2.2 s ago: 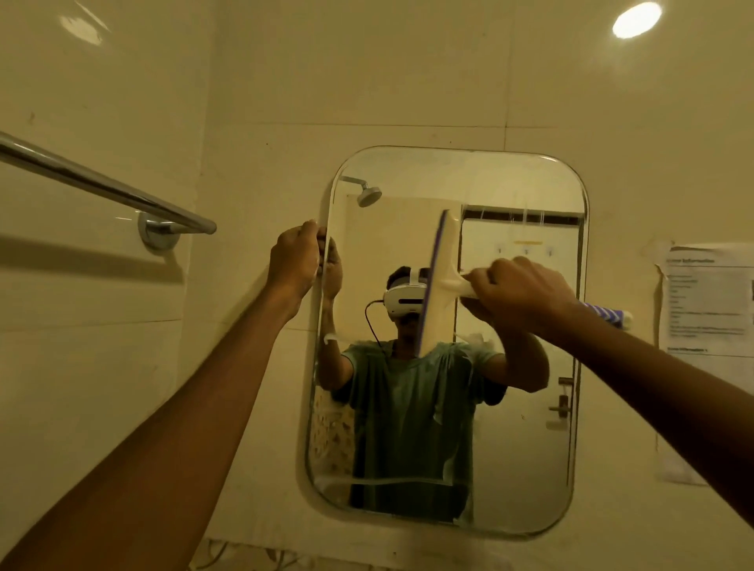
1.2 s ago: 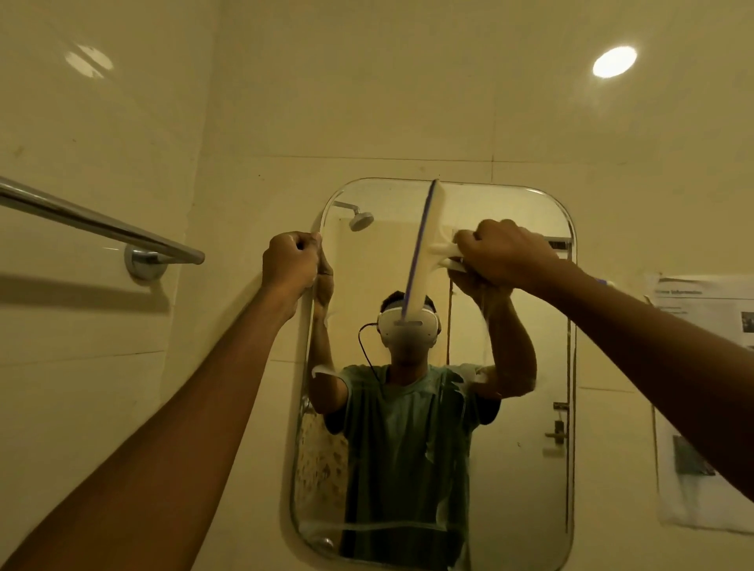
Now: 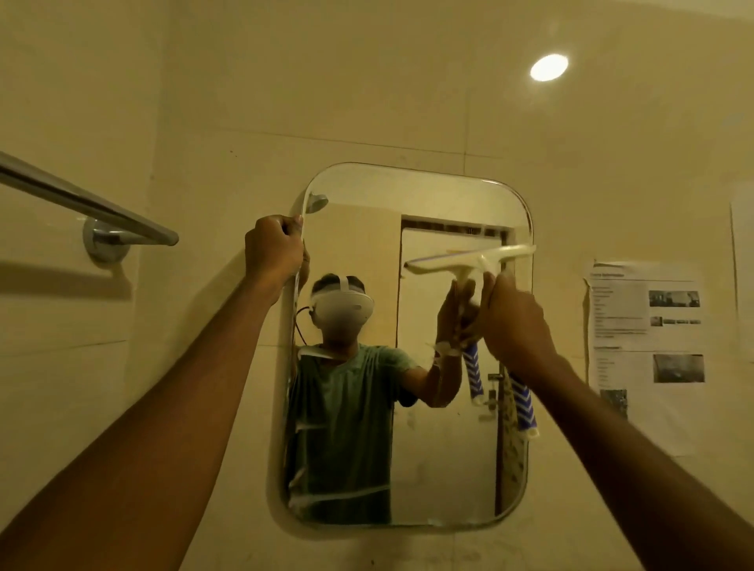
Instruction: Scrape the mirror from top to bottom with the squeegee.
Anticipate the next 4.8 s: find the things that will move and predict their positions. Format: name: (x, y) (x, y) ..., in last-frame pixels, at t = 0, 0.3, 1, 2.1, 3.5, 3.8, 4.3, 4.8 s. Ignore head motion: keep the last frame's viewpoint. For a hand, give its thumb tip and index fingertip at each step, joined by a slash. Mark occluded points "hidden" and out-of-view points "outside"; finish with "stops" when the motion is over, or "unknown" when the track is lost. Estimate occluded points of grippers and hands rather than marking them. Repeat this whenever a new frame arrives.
white squeegee with blue striped handle: (490, 273) (489, 230) (479, 333) (483, 302) (378, 287) (363, 368) (365, 342) (383, 443)
left hand: (296, 214)/(301, 236) (292, 233)/(293, 260) (292, 248)/(292, 279) (292, 277)/(293, 309) (266, 259)/(296, 310) (269, 263)/(298, 313) (276, 293)/(292, 321) (281, 308)/(287, 334)
right hand: (475, 290)/(481, 292) (493, 206)/(489, 245) (471, 332)/(473, 356) (481, 288)/(473, 318) (374, 274)/(373, 298) (347, 380)/(353, 389) (352, 344)/(357, 359) (372, 455)/(370, 469)

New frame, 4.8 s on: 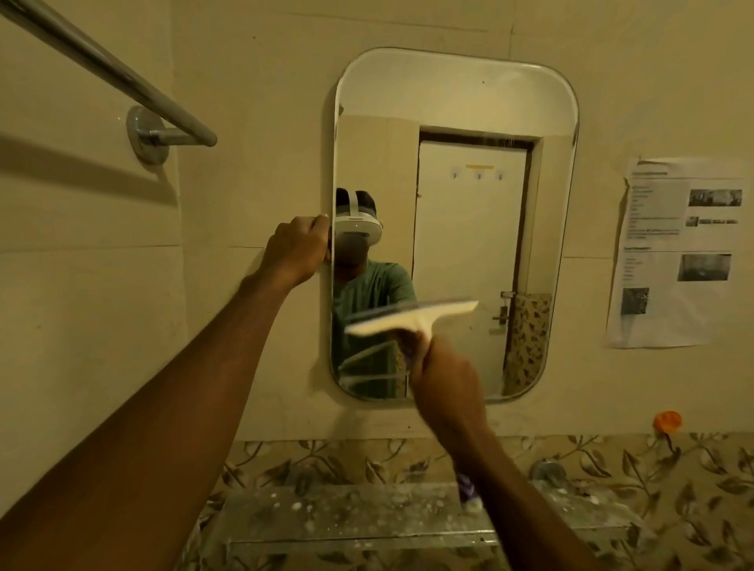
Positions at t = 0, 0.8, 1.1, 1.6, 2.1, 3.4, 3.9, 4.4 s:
white squeegee with blue striped handle: (423, 331) (517, 272) (523, 324) (525, 303) (499, 369) (429, 363) (468, 133) (473, 220)
left hand: (321, 212)/(326, 239) (323, 234)/(328, 268) (321, 236)/(328, 273) (319, 241)/(328, 274) (318, 268)/(326, 301) (314, 278)/(322, 311) (319, 144)/(327, 174) (328, 125)/(332, 138)
right hand: (414, 341)/(411, 352) (520, 269)/(506, 298) (525, 326)/(510, 348) (528, 300)/(516, 328) (498, 370)/(488, 396) (427, 366)/(418, 382) (478, 102)/(464, 145) (460, 217)/(457, 241)

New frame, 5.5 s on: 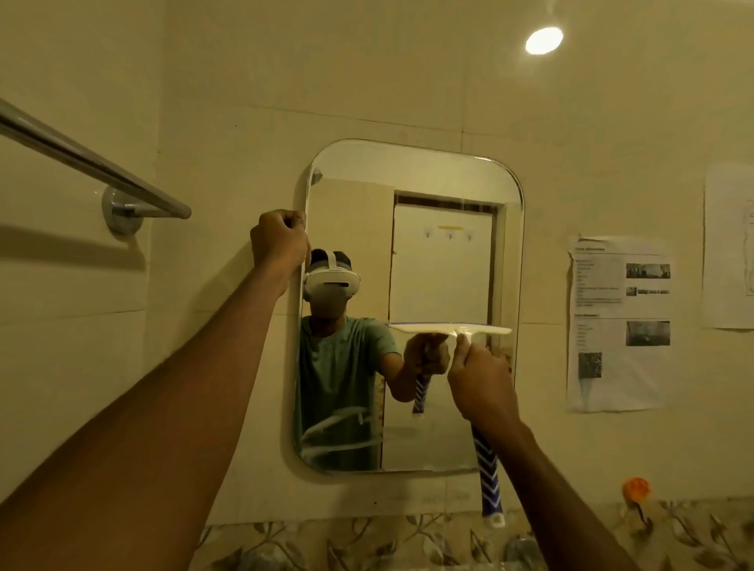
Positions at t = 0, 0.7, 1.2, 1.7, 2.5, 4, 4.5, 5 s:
white squeegee with blue striped handle: (461, 341) (441, 389) (398, 365) (441, 324) (394, 397) (356, 480) (344, 428) (400, 449)
left hand: (296, 213)/(302, 221) (298, 267)/(295, 298) (299, 269)/(298, 298) (296, 273)/(297, 298) (296, 305)/(295, 336) (290, 356)/(292, 390) stops
right hand: (461, 333)/(454, 363) (440, 384)/(428, 410) (386, 371)/(387, 385) (443, 311)/(431, 341) (390, 401)/(380, 416) (349, 485)/(372, 493) (339, 430)/(354, 439) (399, 452)/(410, 477)

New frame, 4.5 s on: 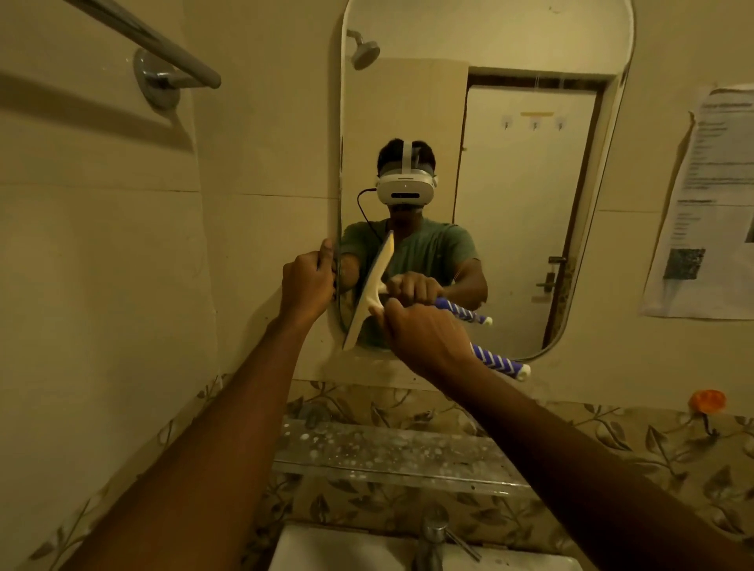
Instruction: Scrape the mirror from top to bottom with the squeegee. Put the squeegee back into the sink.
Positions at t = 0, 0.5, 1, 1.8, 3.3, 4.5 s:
white squeegee with blue striped handle: (382, 308) (437, 332) (462, 300) (437, 329) (426, 361) (620, 478)
left hand: (327, 236)/(334, 273) (328, 240)/(334, 272) (327, 243)/(333, 273) (327, 244)/(334, 272) (323, 249)/(334, 273) (491, 424)/(474, 403)
right hand: (376, 309)/(393, 320) (435, 334)/(445, 358) (457, 306)/(461, 297) (431, 330)/(425, 347) (420, 361)/(432, 377) (622, 467)/(626, 505)

